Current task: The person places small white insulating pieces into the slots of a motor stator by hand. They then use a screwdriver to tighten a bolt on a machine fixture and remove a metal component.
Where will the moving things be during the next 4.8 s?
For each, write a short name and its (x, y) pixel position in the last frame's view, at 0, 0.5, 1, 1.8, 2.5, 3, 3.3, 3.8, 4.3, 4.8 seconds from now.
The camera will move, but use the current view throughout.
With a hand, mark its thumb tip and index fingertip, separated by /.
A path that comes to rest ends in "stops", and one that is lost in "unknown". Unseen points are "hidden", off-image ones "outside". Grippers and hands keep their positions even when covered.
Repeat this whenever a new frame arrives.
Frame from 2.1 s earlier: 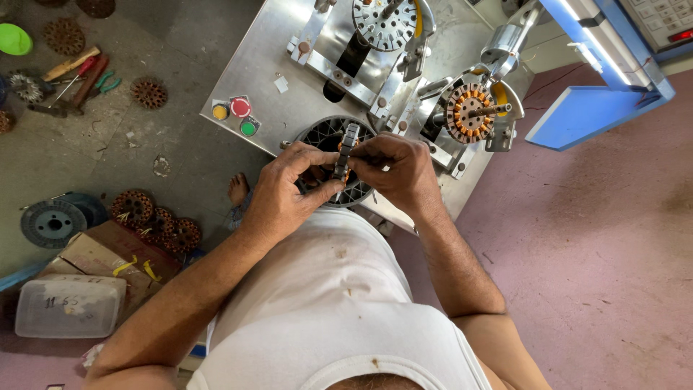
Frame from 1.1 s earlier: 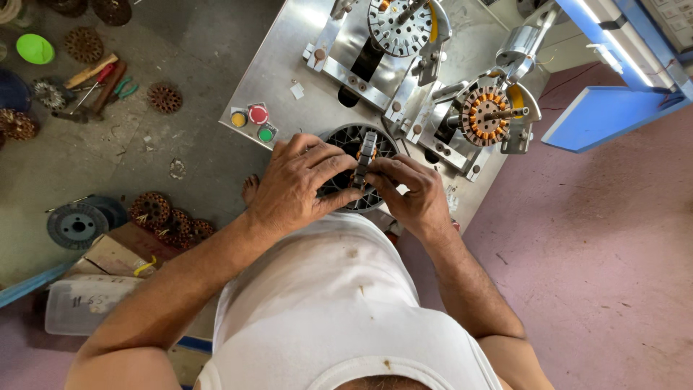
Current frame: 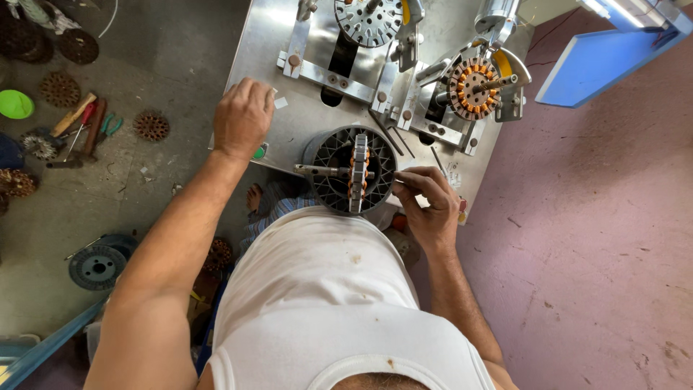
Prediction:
grey stator with white slot insulators: (358, 173) (358, 173) (358, 173) (311, 163) (317, 165) (321, 164) (325, 161) (335, 160) (348, 167) (356, 168)
small white insulating pieces: hidden (390, 228) (382, 228) (351, 186) (367, 180) (364, 184) (366, 196) (377, 196) (467, 191) hidden
left hand: (274, 89)/(267, 91) (357, 235)/(352, 221) (346, 225)/(342, 225) (314, 201)/(306, 185) (320, 204)/(310, 186) (325, 205)/(310, 189) (328, 207)/(312, 187) (331, 207)/(321, 181) (349, 208)/(339, 155) (446, 178)/(441, 151)
right hand: (394, 184)/(398, 175) (362, 231)/(364, 219) (356, 231)/(356, 217) (321, 190)/(322, 176) (334, 186)/(336, 179) (329, 187)/(328, 178) (334, 193)/(334, 184) (346, 187)/(343, 177) (453, 187)/(475, 171) (447, 196)/(447, 188)

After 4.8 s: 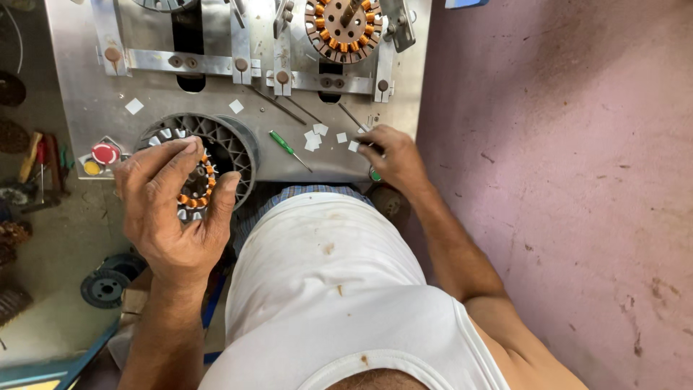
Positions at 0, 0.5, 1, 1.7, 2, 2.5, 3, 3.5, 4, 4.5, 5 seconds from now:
grey stator with white slot insulators: (184, 175) (190, 168) (169, 174) stops
brown stator with copper coils: (343, 24) (343, 24) (343, 24) (343, 24) (343, 24) (343, 24) (327, 31) stops
thin metal hex key: (352, 117) (356, 122) (355, 122) (361, 86) (364, 82) (358, 80) (363, 73) stops
left hand: (240, 175)/(195, 151) (266, 178)/(253, 169) (327, 116)/(320, 93) (327, 71)/(317, 45) (322, 57)/(322, 53) (323, 55)/(320, 48) (332, 55)/(322, 41) stops
right hand: (358, 151)/(356, 140) (362, 122)/(363, 116) (358, 128)/(364, 120) (366, 86)/(360, 88) (366, 69)/(357, 67) (360, 71)/(357, 68) (364, 67)/(360, 60) stops

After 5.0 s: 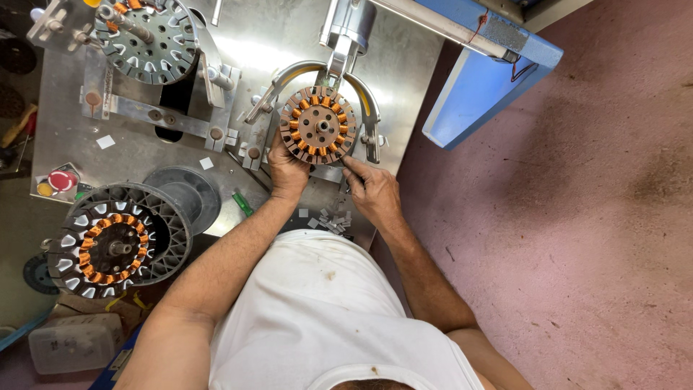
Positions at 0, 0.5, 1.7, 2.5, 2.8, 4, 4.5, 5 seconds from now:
brown stator with copper coils: (318, 126) (317, 126) (320, 125) (319, 125) (317, 127) (304, 143) (238, 245) (97, 295)
left hand: (314, 144)/(309, 132) (316, 146)/(309, 132) (323, 149)/(316, 145) (327, 151)/(327, 143) (326, 152)/(328, 142) (280, 139)/(294, 127) (214, 265)/(215, 175) (116, 312)/(77, 213)
right hand: (344, 170)/(343, 157) (343, 172)/(344, 159) (348, 171)/(346, 156) (344, 179)/(344, 185) (351, 178)/(354, 166) (312, 135)/(324, 125) (330, 200)/(315, 188) (147, 299)/(197, 168)

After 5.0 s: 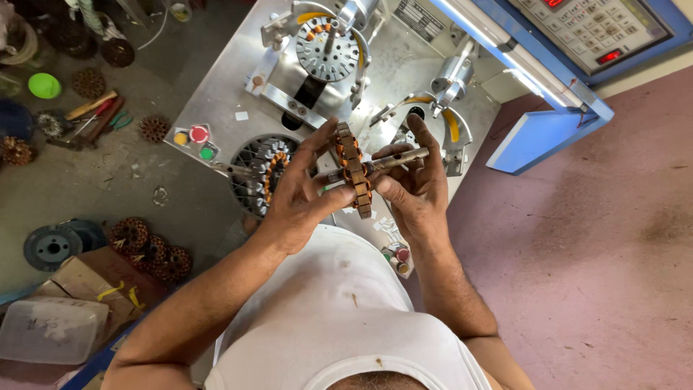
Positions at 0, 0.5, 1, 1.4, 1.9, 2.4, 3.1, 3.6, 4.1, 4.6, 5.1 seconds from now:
brown stator with copper coils: (353, 171) (288, 147) (242, 137) (226, 136) (211, 112) (216, 66) (219, 80) (231, 97) (221, 108) stops
thin metal hex key: hidden hidden hidden (364, 175) (364, 175) (364, 175) (364, 175) (364, 175) (364, 175) (364, 175) (382, 196)
left hand: (351, 191)/(334, 121) (264, 175)/(242, 95) (195, 151)/(187, 79) (184, 143)/(171, 82) (157, 109)/(173, 48) (117, 95)/(142, 87) (153, 148)/(163, 143) (173, 146)/(183, 140) (202, 155)/(215, 146) (221, 171)/(226, 159) (226, 148)/(228, 137)
right hand: (381, 186)/(414, 120) (286, 162)/(347, 86) (230, 145)/(287, 84) (204, 136)/(267, 83) (217, 100)/(243, 44) (201, 48)/(200, 44) (199, 77)/(200, 67) (218, 87)/(219, 80) (276, 117)/(278, 100) (258, 235)/(275, 141) (387, 200)/(392, 197)

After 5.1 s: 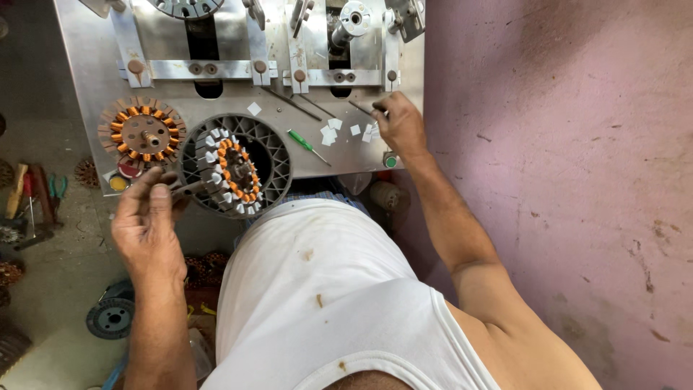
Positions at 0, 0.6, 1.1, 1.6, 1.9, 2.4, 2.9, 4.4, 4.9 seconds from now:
grey stator with white slot insulators: (231, 171) (205, 169) stops
thin metal hex key: (365, 110) (391, 74) outside outside hidden hidden hidden hidden hidden
left hand: (163, 188)/(158, 173) (394, 87)/(383, 60) outside outside outside outside outside outside outside
right hand: (373, 113)/(375, 106) (395, 77)/(398, 48) outside outside outside outside outside outside outside

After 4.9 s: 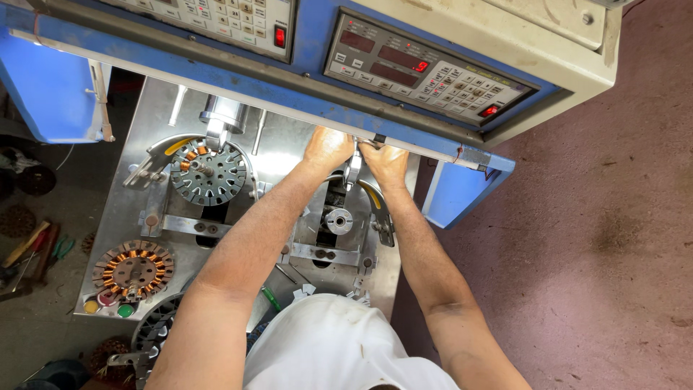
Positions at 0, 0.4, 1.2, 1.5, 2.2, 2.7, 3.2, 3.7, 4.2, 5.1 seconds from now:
left hand: (351, 129)/(351, 126) (349, 130)/(351, 126) (347, 130)/(349, 128) (348, 129)/(349, 127) (348, 129)/(349, 129) (348, 128)/(349, 128) (349, 128)/(349, 128) (349, 127)/(349, 127) (370, 132)/(357, 118) (377, 130)/(366, 127)
right hand: (358, 134)/(370, 128) (359, 134)/(370, 128) (360, 133)/(370, 130) (358, 133)/(370, 130) (359, 132)/(369, 131) (363, 135)/(370, 132) (359, 133)/(368, 130) (364, 135)/(369, 131) (380, 146)/(384, 141) (405, 236)/(409, 230)

